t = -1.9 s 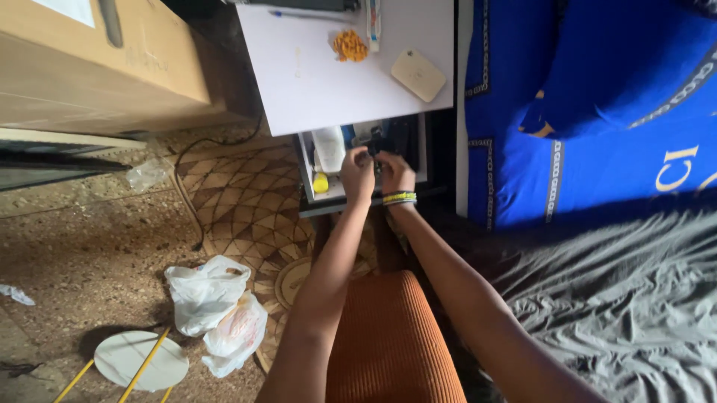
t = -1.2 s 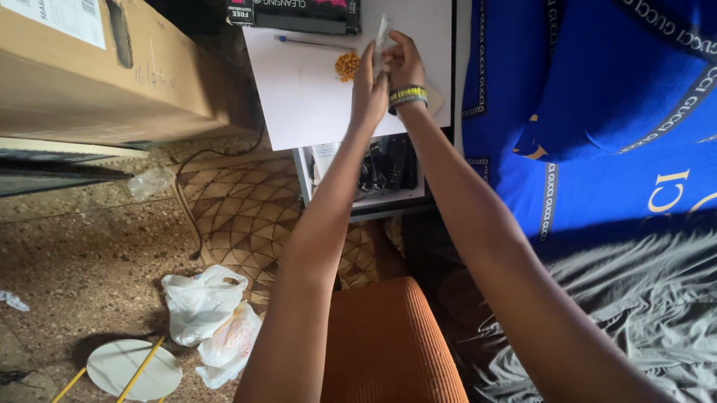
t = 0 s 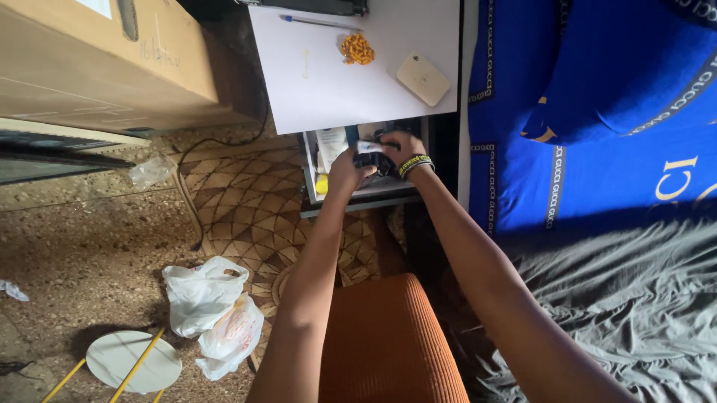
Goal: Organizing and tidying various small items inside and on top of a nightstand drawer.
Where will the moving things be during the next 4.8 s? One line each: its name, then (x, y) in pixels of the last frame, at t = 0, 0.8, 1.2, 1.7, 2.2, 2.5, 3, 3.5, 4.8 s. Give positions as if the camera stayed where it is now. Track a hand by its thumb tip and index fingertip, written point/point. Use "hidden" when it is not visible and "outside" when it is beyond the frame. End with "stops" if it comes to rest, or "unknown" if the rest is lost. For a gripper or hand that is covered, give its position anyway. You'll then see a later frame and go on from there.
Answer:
white toothpaste tube: (373, 148) hidden hidden hidden hidden (372, 126) hidden hidden hidden
orange bead necklace: (357, 48) (362, 110) (375, 146) (360, 151) (340, 115) (340, 115) (340, 115) (340, 115) hidden
blue-capped ballpoint pen: (322, 23) (322, 23) (322, 23) (322, 23) (316, 36) (344, 144) (342, 131) stops
black and pink cleansing product box: (311, 6) (311, 6) (311, 6) (311, 6) (311, 6) (311, 6) (311, 6) outside (365, 129)
left hand: (378, 168)/(359, 148) (346, 105)/(345, 107) (302, 150)/(294, 143) (365, 147)/(358, 134) (337, 75)/(327, 58) (359, 157)/(352, 153) (323, 120)/(327, 125) outside (341, 139)/(322, 129)
right hand: (383, 145)/(385, 140) (377, 104)/(377, 99) (443, 141)/(446, 128) (376, 129)/(378, 123) (350, 64)/(351, 57) (368, 161)/(372, 159) (369, 136)/(375, 130) outside (400, 139)/(406, 138)

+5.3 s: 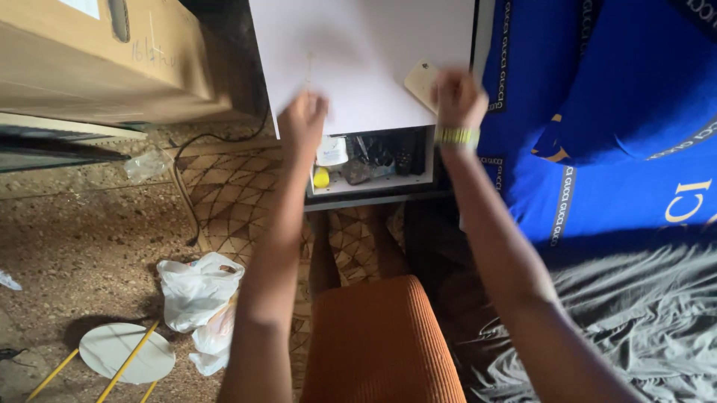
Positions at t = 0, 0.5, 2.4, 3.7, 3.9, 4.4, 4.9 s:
black drawer with shiny gold handle: (371, 170) (371, 170) (380, 162) (338, 137) stops
black drawer with pale lining: hidden hidden (359, 168) (359, 168) (359, 168) (356, 152) (343, 153)
left hand: (330, 101)/(323, 88) (376, 54)/(368, 13) (304, 176)/(317, 170) (306, 223)/(300, 214) (319, 206)/(314, 192) (332, 166)/(340, 148) (334, 183)/(335, 177)
right hand: (441, 80)/(439, 85) (387, 2)/(399, 3) (425, 168)/(421, 165) (391, 212)/(390, 209) (382, 192)/(386, 187) (376, 151)/(379, 128) (362, 162)/(371, 148)

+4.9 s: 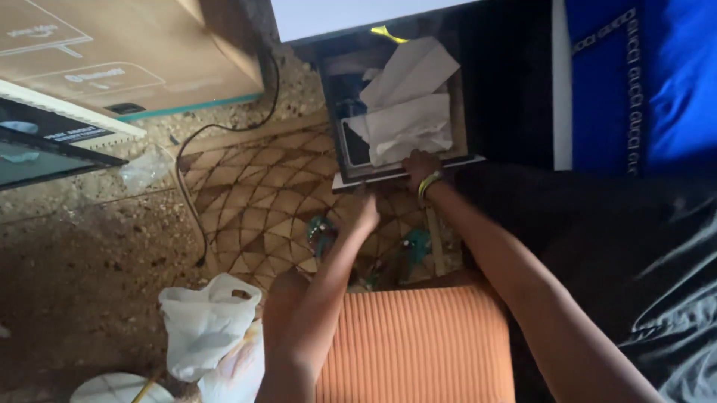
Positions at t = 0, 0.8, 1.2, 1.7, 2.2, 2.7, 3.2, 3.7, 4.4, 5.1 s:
black drawer with pale lining: (398, 110) (403, 142) stops
bunch of creased white paper sheets: (408, 129) (436, 104) (421, 109) (437, 115) (438, 117) (440, 105) (419, 113) (408, 106) (409, 116) (405, 109)
left hand: (371, 212)/(370, 206) (414, 224)/(413, 211) (403, 128)/(378, 88) (406, 92)/(401, 82) (407, 115)/(393, 94) (412, 73)/(386, 64) (395, 67)/(367, 64) (394, 80)/(378, 56) (392, 81)/(375, 58) (380, 73)/(372, 67)
right hand: (401, 182)/(408, 162) (441, 86)/(447, 83) (418, 95)/(429, 71) (465, 107)/(471, 107) (459, 90)/(473, 100) (480, 92)/(499, 83) (448, 108)/(466, 92) (487, 97)/(503, 87) (423, 113)/(436, 101) (450, 106)/(443, 101)

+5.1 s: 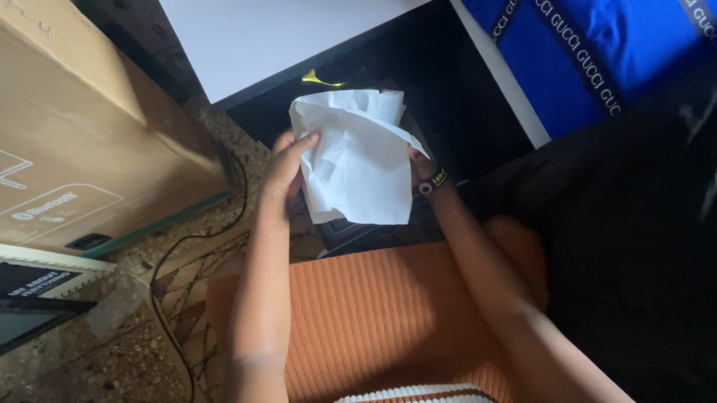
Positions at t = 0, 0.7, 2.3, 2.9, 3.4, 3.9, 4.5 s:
bunch of creased white paper sheets: (356, 157) (379, 141) hidden (252, 23) stops
folded white paper sheet: (360, 107) (360, 107) (360, 107) (349, 144) (360, 130) (357, 117) (370, 125)
left hand: (321, 132)/(313, 130) (354, 144)/(346, 137) unknown
right hand: (400, 145)/(392, 143) (388, 144)/(387, 144) (398, 82)/(394, 91) (363, 144)/(384, 151) (387, 121)/(390, 125) (384, 130)/(381, 124) (407, 132)/(414, 92)

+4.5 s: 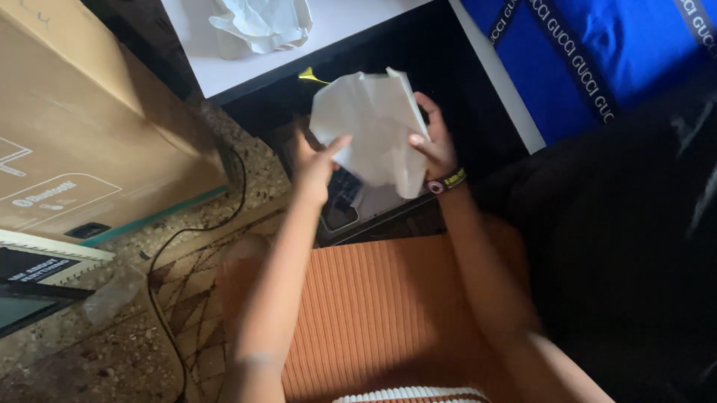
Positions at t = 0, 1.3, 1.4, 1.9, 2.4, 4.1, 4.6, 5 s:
folded white paper sheet: (371, 129) (293, 28) stops
small crumpled white paper: (387, 195) (354, 135) (359, 132) (378, 116) (309, 37) (263, 23) stops
blue plastic wrapper: (345, 186) (345, 186) (345, 186) (345, 186) (345, 186) (371, 145) (385, 53) hidden
left hand: (353, 138)/(301, 117) (340, 149)/(341, 144) (342, 153)/(341, 143) (350, 124)/(358, 89) (271, 25)/(263, 7) (356, 137)/(355, 136) (314, 115)/(337, 110) unknown
right hand: (409, 138)/(417, 96) (390, 135)/(391, 135) (385, 146)/(390, 136) (418, 117)/(421, 84) unknown

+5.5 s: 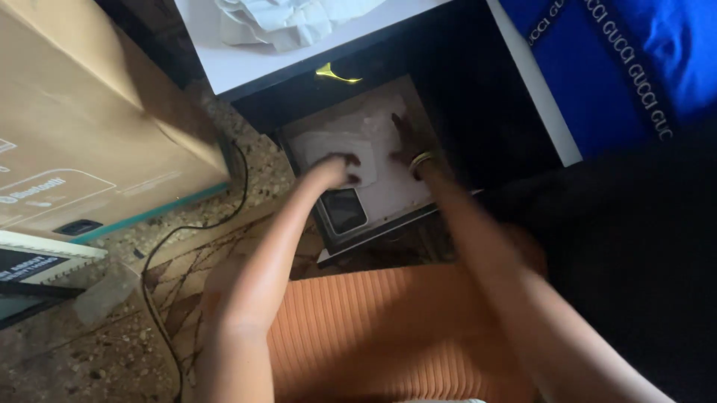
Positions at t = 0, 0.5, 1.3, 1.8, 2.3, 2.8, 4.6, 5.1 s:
bunch of creased white paper sheets: (274, 30) (274, 30) (274, 30) (274, 30) (274, 30) (274, 30) (336, 9) (346, 7)
folded white paper sheet: (325, 17) (325, 17) hidden hidden hidden hidden outside outside
clear plastic wrapper: (379, 125) (364, 140) (257, 238) (174, 314) stops
rounded white paper piece: (342, 157) (342, 157) (342, 157) (351, 157) (356, 103) (296, 27) outside outside
left hand: (357, 176)/(356, 165) (384, 166)/(369, 138) (272, 190)/(256, 158) (355, 139)/(319, 134) (352, 103)/(323, 87) (295, 104)/(297, 101) unknown
right hand: (389, 153)/(395, 116) (374, 160)/(369, 152) (368, 144)/(365, 145) (365, 157)/(374, 151) (370, 113)/(395, 77) unknown

